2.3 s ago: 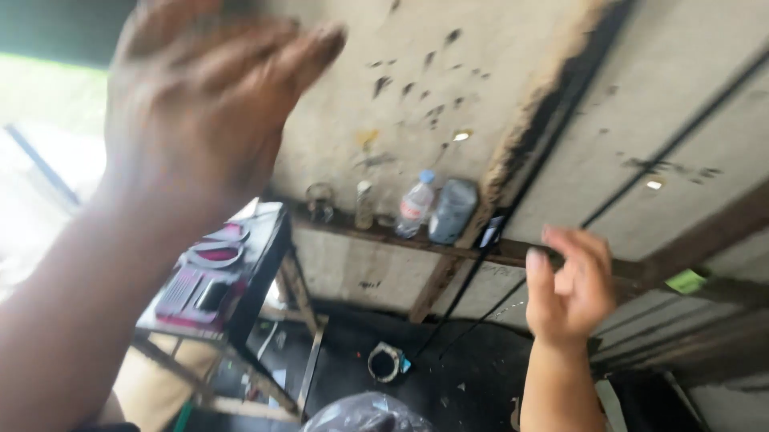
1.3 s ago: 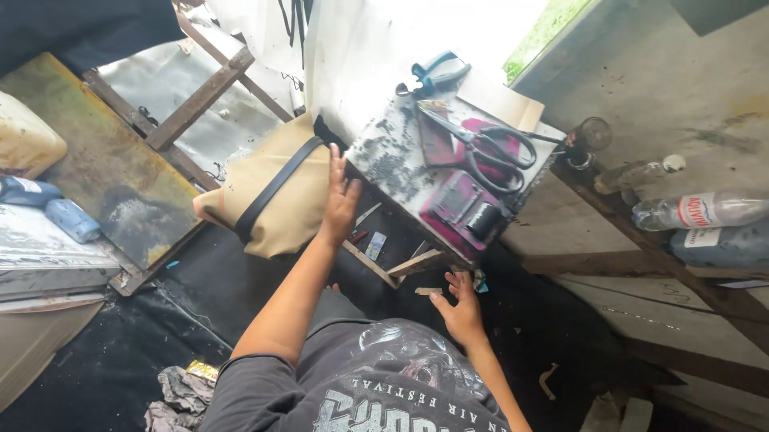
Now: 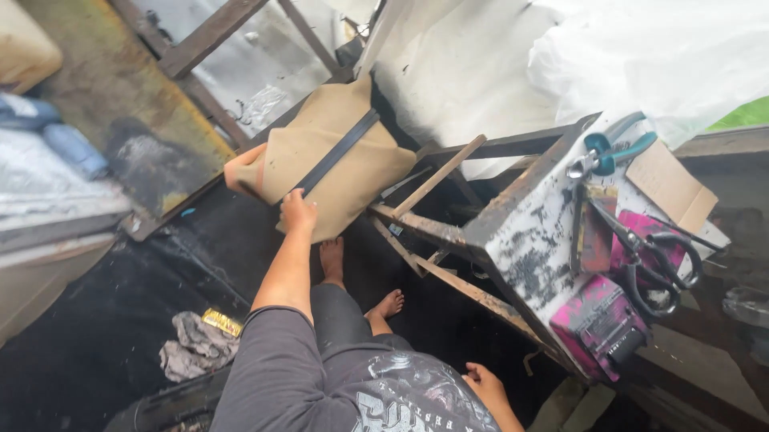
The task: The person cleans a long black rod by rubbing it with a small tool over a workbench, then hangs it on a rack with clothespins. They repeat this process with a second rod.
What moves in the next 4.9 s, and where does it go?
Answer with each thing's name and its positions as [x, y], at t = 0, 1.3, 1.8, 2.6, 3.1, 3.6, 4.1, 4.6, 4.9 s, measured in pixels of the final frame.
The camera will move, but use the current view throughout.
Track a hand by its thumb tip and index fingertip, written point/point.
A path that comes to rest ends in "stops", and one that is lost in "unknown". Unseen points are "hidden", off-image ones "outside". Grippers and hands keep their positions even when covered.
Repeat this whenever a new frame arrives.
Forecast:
long black strap: [336, 152] [369, 251] [444, 311] [502, 339] [501, 348] [490, 351] [493, 351] [487, 327] [490, 314]
left hand: [313, 203]/[303, 193] [363, 240]/[375, 227] [413, 271]/[426, 255] [502, 357]/[509, 321] [511, 386]/[527, 362] [513, 407]/[534, 382] [507, 385]/[516, 351] [506, 338]/[493, 326] [499, 314]/[486, 306]
right hand: [463, 377]/[466, 365] [394, 321]/[386, 299] outside/[526, 410] outside/[589, 427] [561, 427]/[565, 395] [524, 403]/[531, 376] [527, 422]/[538, 386] [564, 427]/[559, 408] outside/[579, 418]

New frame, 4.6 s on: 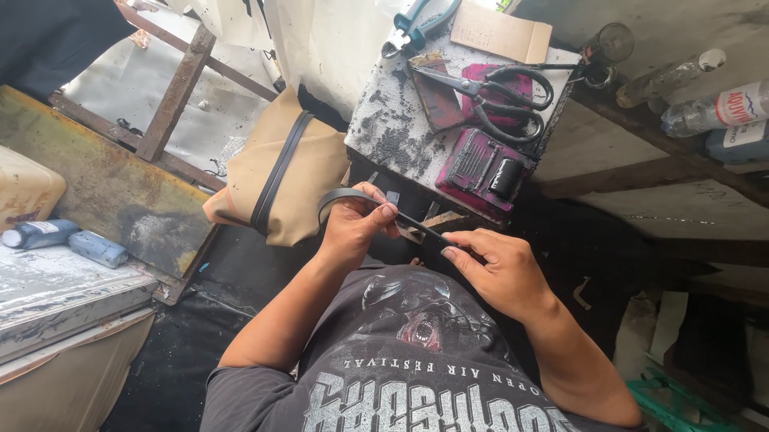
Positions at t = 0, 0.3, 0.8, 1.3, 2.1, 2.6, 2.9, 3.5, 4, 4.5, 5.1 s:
long black strap: [361, 197] [354, 183] [347, 143] [365, 111] [394, 125] [412, 121] [451, 143] [500, 168] [500, 169] [450, 140] [403, 119]
left hand: [392, 206]/[385, 204] [374, 186]/[367, 187] [336, 120]/[339, 126] [309, 75]/[333, 110] [404, 134]/[410, 119] [404, 119]/[409, 116] [446, 140]/[447, 145] [482, 182]/[489, 179] [485, 175]/[495, 179] [442, 134]/[435, 143] [387, 102]/[379, 123]
right hand: [448, 248]/[441, 236] [466, 254]/[460, 237] [524, 247]/[518, 221] [544, 212]/[538, 195] [542, 186]/[542, 176] [526, 181]/[518, 170] [520, 175]/[515, 157] [515, 173]/[519, 178] [505, 171]/[513, 170] [510, 169]/[505, 167] [516, 168]/[500, 167]

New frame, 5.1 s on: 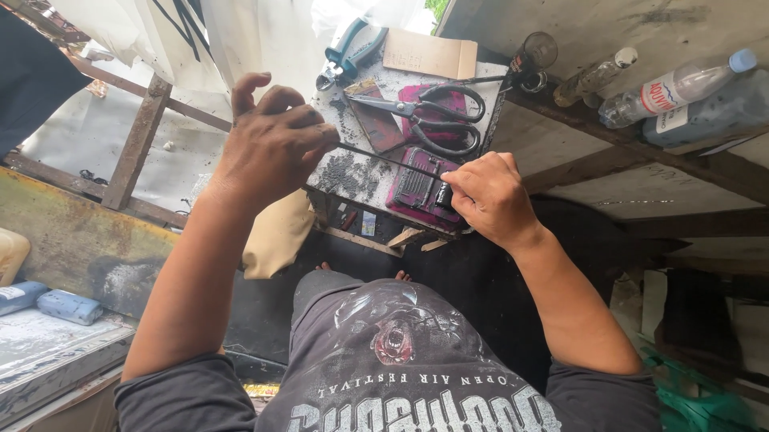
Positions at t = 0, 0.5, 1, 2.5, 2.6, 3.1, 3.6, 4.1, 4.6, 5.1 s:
long black strap: [346, 146] [376, 163] [417, 176] [447, 192] [413, 182] [366, 163] [381, 172] [430, 188] [469, 204] [487, 220]
left hand: [327, 133]/[321, 154] [362, 155]/[359, 155] [402, 170]/[403, 168] [436, 195]/[443, 187] [400, 182]/[405, 170] [326, 151]/[328, 145] [341, 154]/[340, 159] [388, 173]/[388, 176] [429, 189]/[431, 192] [470, 206]/[473, 202]
right hand: [463, 178]/[447, 180] [486, 194]/[473, 193] [526, 212]/[511, 209] [493, 209]/[481, 204] [490, 204]/[479, 200] [467, 197]/[453, 194] [482, 203]/[466, 201] [528, 224]/[514, 222] [569, 242]/[554, 241] [572, 247]/[557, 241]

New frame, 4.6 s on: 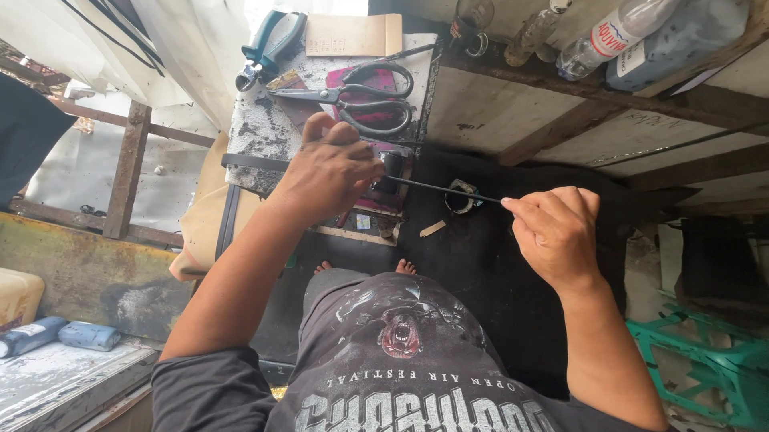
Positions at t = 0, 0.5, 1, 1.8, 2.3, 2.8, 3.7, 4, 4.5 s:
long black strap: [415, 184] [431, 197] [413, 196] [321, 165] [352, 173] [400, 182] [453, 202] [449, 203] [356, 184]
left hand: [372, 175]/[373, 177] [403, 185]/[406, 181] [387, 184]/[398, 177] [262, 154]/[261, 152] [289, 158]/[287, 163] [333, 170]/[334, 172] [404, 182]/[406, 179] [419, 190]/[424, 184] [286, 176]/[289, 165]
right hand: [525, 208]/[508, 208] [527, 212]/[511, 208] [451, 202]/[440, 193] [416, 183]/[397, 180] [448, 189]/[430, 187] [498, 206]/[479, 203] [533, 219]/[519, 212] [502, 210]/[482, 203] [453, 195]/[440, 190]

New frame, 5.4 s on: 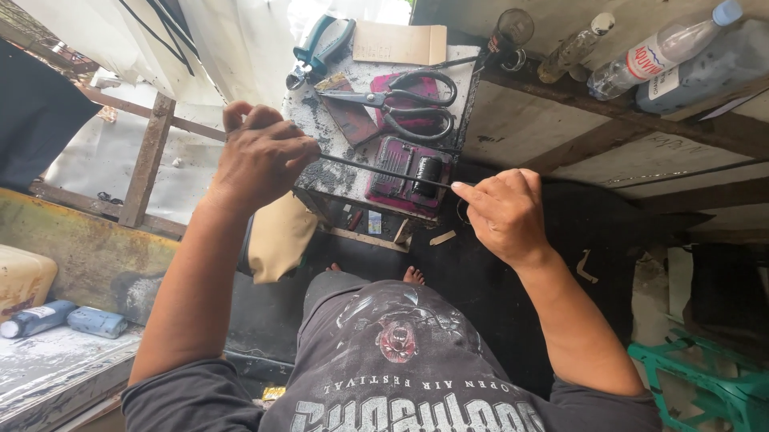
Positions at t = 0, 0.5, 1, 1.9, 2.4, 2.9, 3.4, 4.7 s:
long black strap: [382, 170] [438, 186] [478, 199] [493, 204] [424, 178] [390, 168] [412, 176] [495, 207]
left hand: [316, 149]/[315, 153] [368, 164]/[366, 167] [407, 180]/[414, 180] [465, 191]/[466, 183] [362, 163]/[364, 153] [322, 150]/[321, 147] [344, 158]/[341, 159] [446, 181]/[448, 176]
right hand: [476, 194]/[456, 191] [527, 214]/[507, 210] [567, 233]/[549, 227] [534, 209]/[514, 204] [497, 194]/[484, 188] [458, 188]/[442, 181] [481, 192]/[463, 188] [549, 211]/[531, 206]

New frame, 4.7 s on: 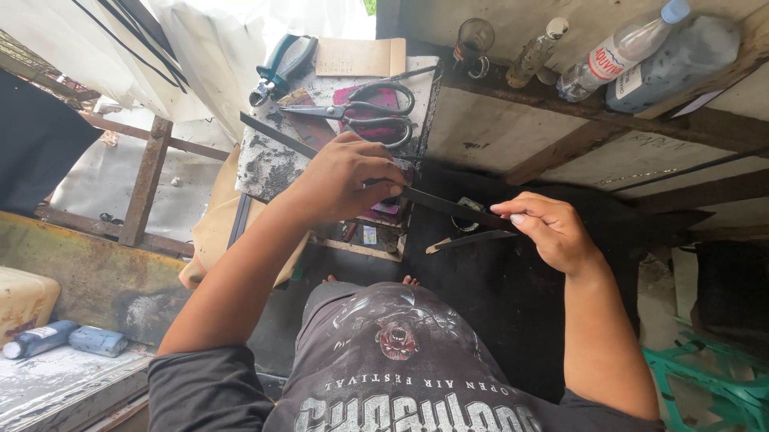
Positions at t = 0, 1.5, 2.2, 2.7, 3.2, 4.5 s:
long black strap: [457, 210] [370, 179] [430, 193] [464, 198] [476, 207] [383, 182]
left hand: [403, 187]/[406, 182] [288, 164]/[285, 163] [343, 178]/[346, 179] [376, 185]/[377, 182] [396, 181]/[398, 178] [288, 164]/[288, 166]
right hand: [513, 212]/[496, 209] [425, 189]/[406, 186] [489, 207]/[472, 203] [516, 213]/[501, 209] [519, 207]/[505, 206] [432, 189]/[415, 187]

